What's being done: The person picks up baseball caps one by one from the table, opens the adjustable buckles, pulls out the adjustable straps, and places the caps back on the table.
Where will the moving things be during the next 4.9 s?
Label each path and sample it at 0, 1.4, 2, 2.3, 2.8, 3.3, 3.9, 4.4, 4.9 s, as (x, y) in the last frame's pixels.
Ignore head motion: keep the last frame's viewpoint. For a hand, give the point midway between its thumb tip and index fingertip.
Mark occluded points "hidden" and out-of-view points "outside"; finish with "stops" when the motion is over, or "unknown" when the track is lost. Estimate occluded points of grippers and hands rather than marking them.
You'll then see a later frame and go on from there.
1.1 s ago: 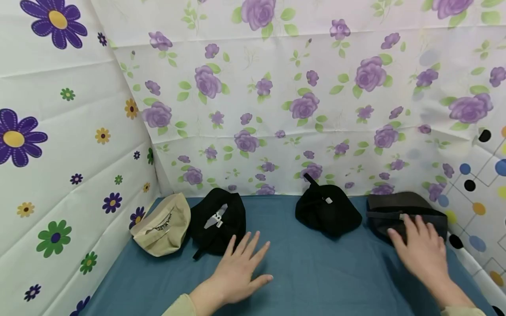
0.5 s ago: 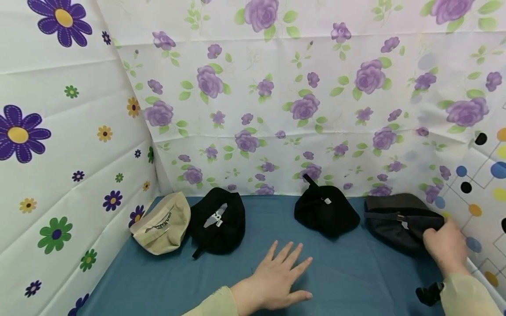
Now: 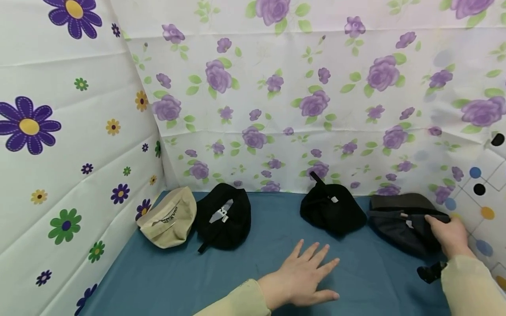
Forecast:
dark gray baseball cap with metal buckle: (407, 225) (403, 256) (361, 279) (316, 275) (289, 260) stops
left hand: (334, 273) (342, 277) (287, 274) (261, 265) unknown
right hand: (432, 214) (426, 252) (382, 276) (335, 264) (308, 245) (316, 238) (299, 237) (301, 241) (305, 247)

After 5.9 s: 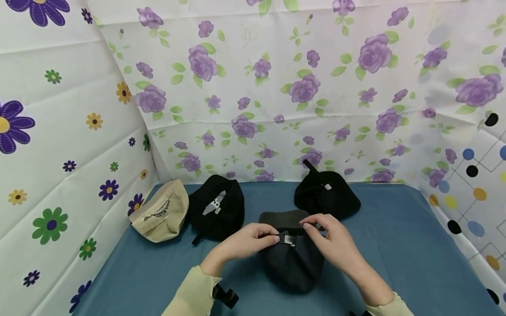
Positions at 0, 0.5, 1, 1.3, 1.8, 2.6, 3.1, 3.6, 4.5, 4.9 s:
right hand: (298, 222) (286, 235) (282, 236) (283, 236) (284, 236) (284, 235) (289, 236) (291, 238) (285, 245) (283, 244)

